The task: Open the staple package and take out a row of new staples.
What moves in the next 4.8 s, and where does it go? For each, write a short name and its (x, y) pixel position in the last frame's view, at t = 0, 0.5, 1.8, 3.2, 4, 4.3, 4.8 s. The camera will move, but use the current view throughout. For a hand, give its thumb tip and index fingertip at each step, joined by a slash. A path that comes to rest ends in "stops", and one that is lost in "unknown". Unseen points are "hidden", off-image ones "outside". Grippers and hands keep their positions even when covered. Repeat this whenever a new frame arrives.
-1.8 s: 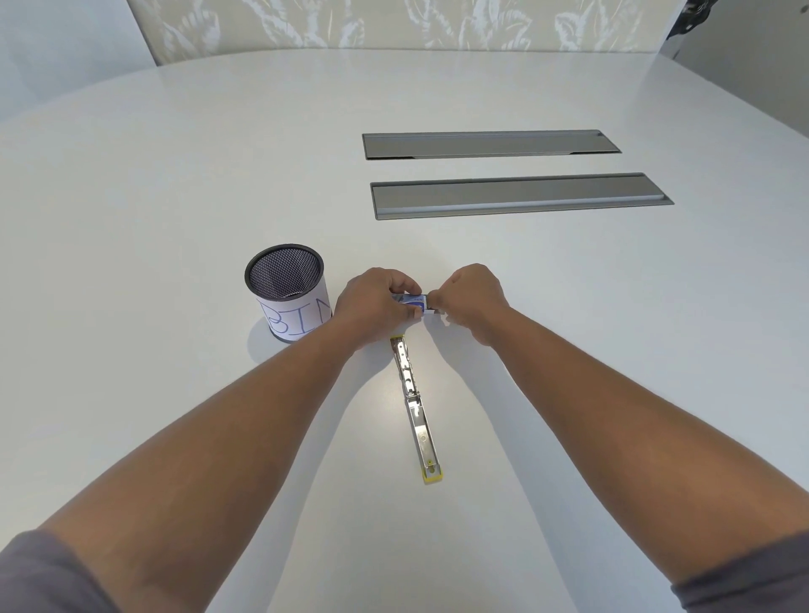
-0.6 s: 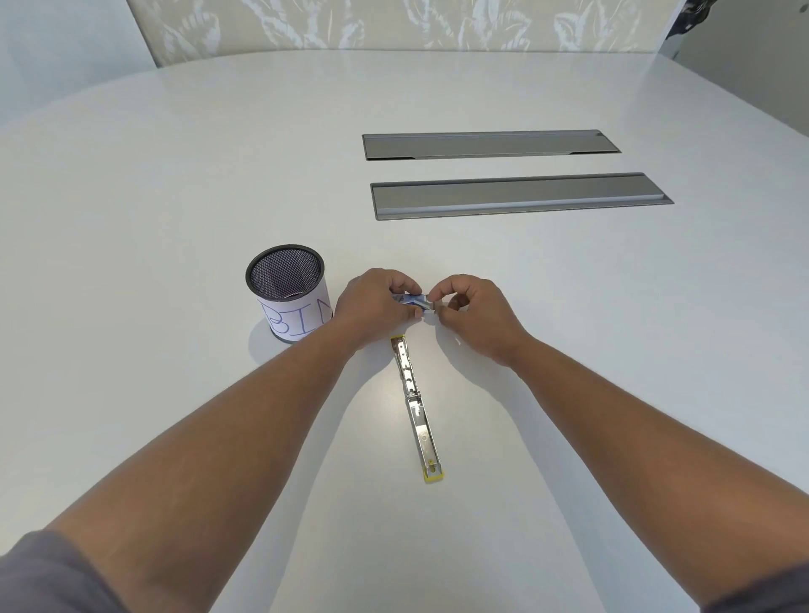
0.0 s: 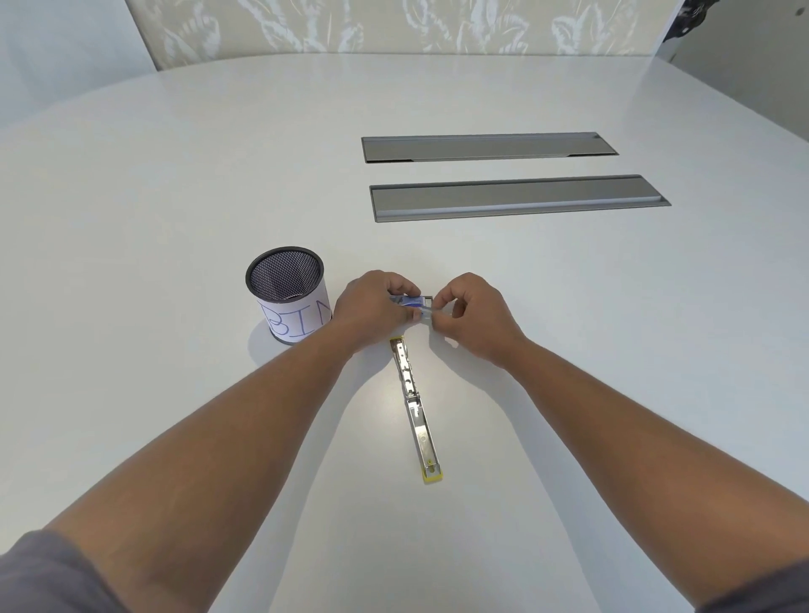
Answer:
row of staples: (427, 311) (423, 328) stops
left hand: (420, 312)/(417, 296) (420, 312)/(417, 296) (419, 312)/(418, 292) (408, 316)/(408, 294) (409, 316)/(405, 292) (408, 316)/(404, 292) (394, 317)/(394, 296)
right hand: (437, 319)/(437, 312) (440, 308)/(436, 294) (430, 305)/(432, 300) (428, 305)/(426, 298) (429, 306)/(428, 299) (429, 306)/(427, 299) (423, 332)/(430, 321)

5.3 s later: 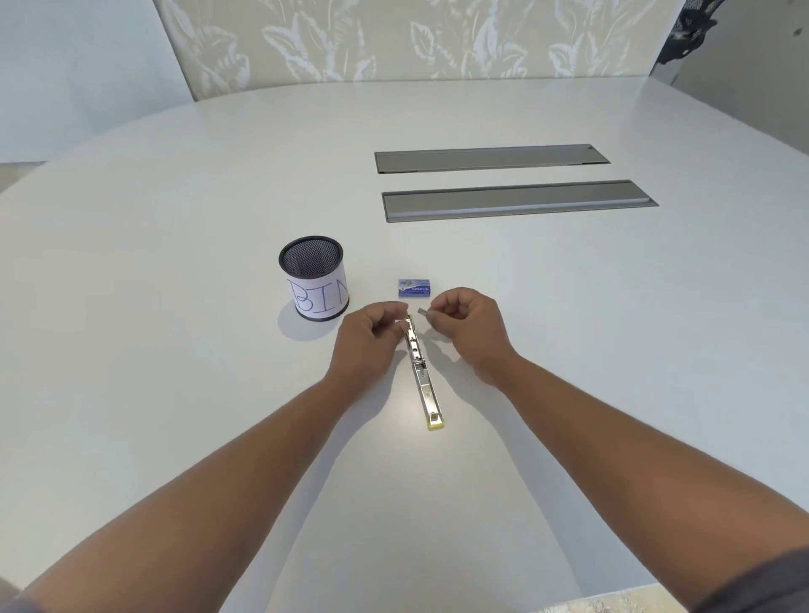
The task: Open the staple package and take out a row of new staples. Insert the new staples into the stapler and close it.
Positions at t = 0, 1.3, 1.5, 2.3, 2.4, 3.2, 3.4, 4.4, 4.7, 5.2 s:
left hand: (404, 326)/(405, 312) (386, 319)/(404, 319) (388, 319)/(405, 320) (392, 319)/(406, 323) (392, 319)/(406, 323) (409, 313)/(406, 307) (411, 321)/(414, 322) (415, 333)/(413, 318) (415, 339)/(396, 309) (404, 333)/(401, 315)
right hand: (428, 316)/(434, 312) (412, 335)/(402, 323) (412, 337)/(411, 334) (417, 350)/(413, 336) (415, 353)/(412, 344) stops

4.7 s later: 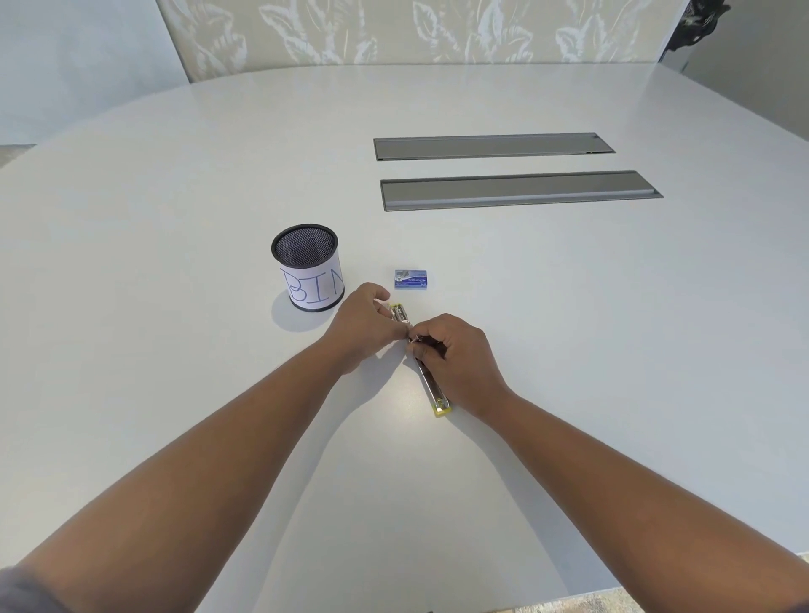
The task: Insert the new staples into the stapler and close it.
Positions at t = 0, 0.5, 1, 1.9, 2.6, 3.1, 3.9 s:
left hand: (411, 332)/(392, 300) (399, 325)/(397, 307) (396, 315)/(396, 311) stops
right hand: (416, 347)/(408, 337) (414, 346)/(406, 338) (411, 343)/(406, 342) (405, 331)/(410, 343) (410, 340)/(412, 344) (407, 333)/(399, 329) (414, 343)/(409, 344)

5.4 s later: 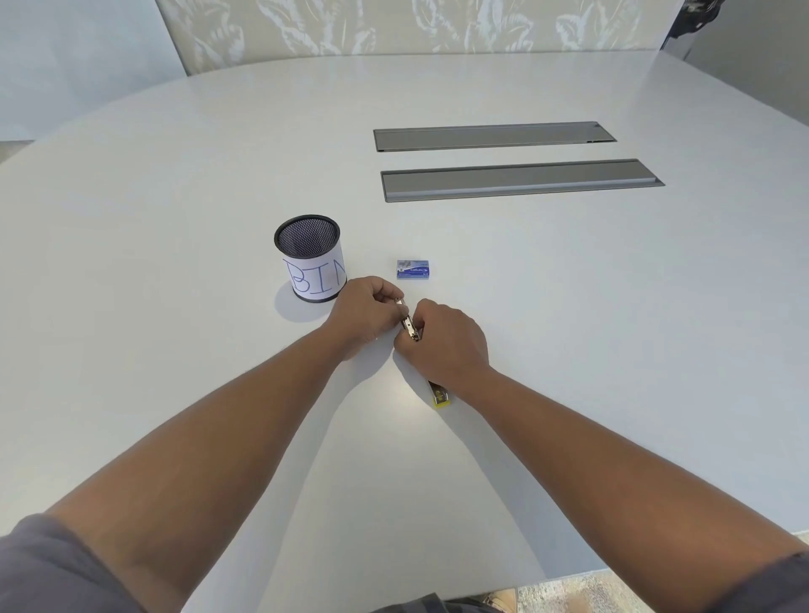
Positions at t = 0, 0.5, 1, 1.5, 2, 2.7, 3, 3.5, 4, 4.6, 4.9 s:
metal stapler with yellow tips: (418, 344) (423, 330) (406, 324) (425, 321) (411, 305) (407, 323) (409, 324) (409, 323) (401, 321) stops
left hand: (405, 309)/(402, 301) (417, 300)/(397, 294) (405, 297)/(395, 280) (423, 313)/(419, 299) (413, 319)/(416, 290) (385, 281)/(381, 314) (391, 282)/(384, 312) (392, 285)/(385, 314) (396, 339)/(402, 306) (393, 343)/(395, 304) (393, 344)/(394, 307)
right hand: (405, 329)/(420, 333) (413, 323)/(427, 330) (426, 342)/(423, 313) (438, 268)/(417, 276) (411, 295)/(396, 309) (393, 330)/(417, 332) (397, 327)/(419, 330) (396, 327)/(414, 325) (409, 330)/(405, 306) (417, 329)/(409, 310) (418, 329)/(410, 311)

